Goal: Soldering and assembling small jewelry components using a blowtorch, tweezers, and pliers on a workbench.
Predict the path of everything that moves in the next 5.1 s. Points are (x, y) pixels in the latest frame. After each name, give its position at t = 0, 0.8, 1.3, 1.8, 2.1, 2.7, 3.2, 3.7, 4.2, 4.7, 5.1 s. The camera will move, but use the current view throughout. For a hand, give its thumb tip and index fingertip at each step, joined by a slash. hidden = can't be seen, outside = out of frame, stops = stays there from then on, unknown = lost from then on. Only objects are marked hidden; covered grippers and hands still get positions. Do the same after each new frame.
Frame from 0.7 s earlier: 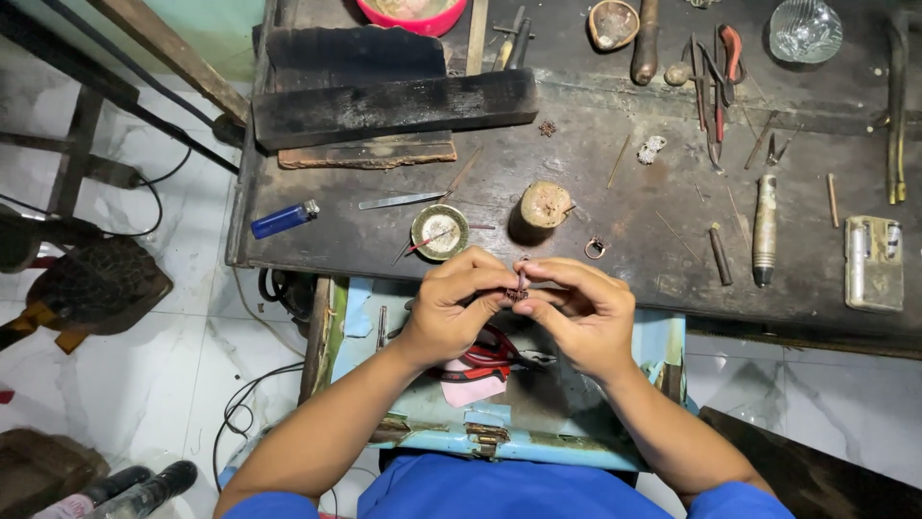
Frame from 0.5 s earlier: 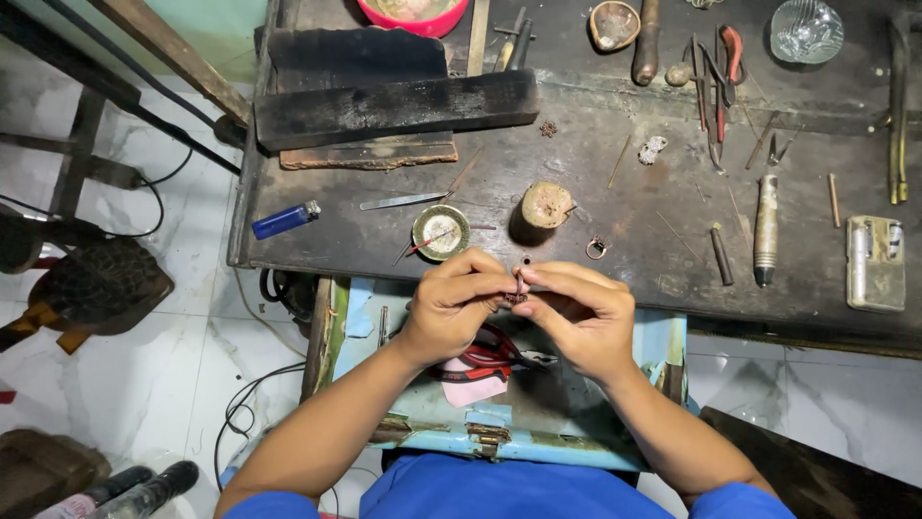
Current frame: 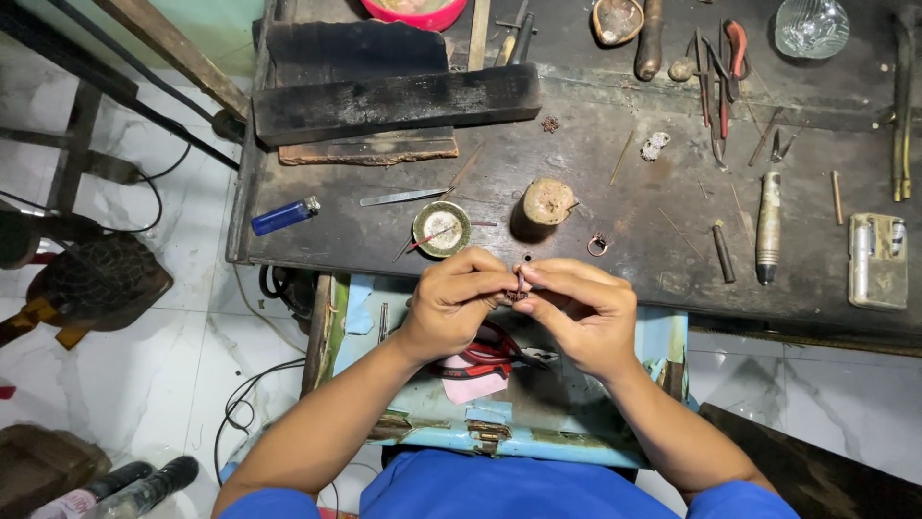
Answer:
small copper ring with ornate setting: (517, 290) (518, 285) (509, 285) (563, 187) (577, 153) (590, 141) (586, 142) (583, 138) (584, 139) (583, 149) (581, 149)
left hand: (513, 289)/(522, 287) (512, 285)/(526, 281) (487, 261)/(496, 249) (498, 271)/(508, 258) (504, 278)/(515, 265) (507, 279)/(519, 263) (508, 278)/(520, 264) (508, 278)/(521, 264) (514, 281)/(526, 266) (515, 285)/(527, 271) (497, 260)/(468, 211)
right hand: (517, 298)/(525, 275) (519, 297)/(528, 265) (509, 297)/(520, 293) (561, 206)/(600, 147) (569, 175)/(645, 97) (574, 158)/(599, 119) (570, 170)/(612, 102) (573, 159)/(639, 86) (570, 161)/(622, 104) (567, 170)/(600, 113) (564, 172)/(599, 114)

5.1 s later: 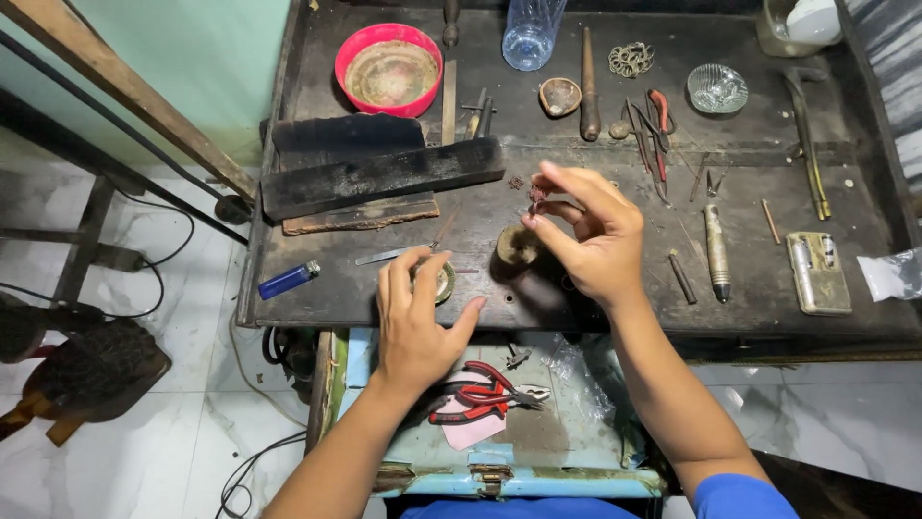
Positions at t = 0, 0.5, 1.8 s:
small copper ring with ornate setting: (536, 199) (533, 200) (545, 221)
left hand: (480, 299)/(450, 259) (468, 310)/(438, 248) (459, 295)/(429, 243)
right hand: (525, 219)/(545, 171) (523, 218)/(559, 156) (541, 240)/(554, 203)

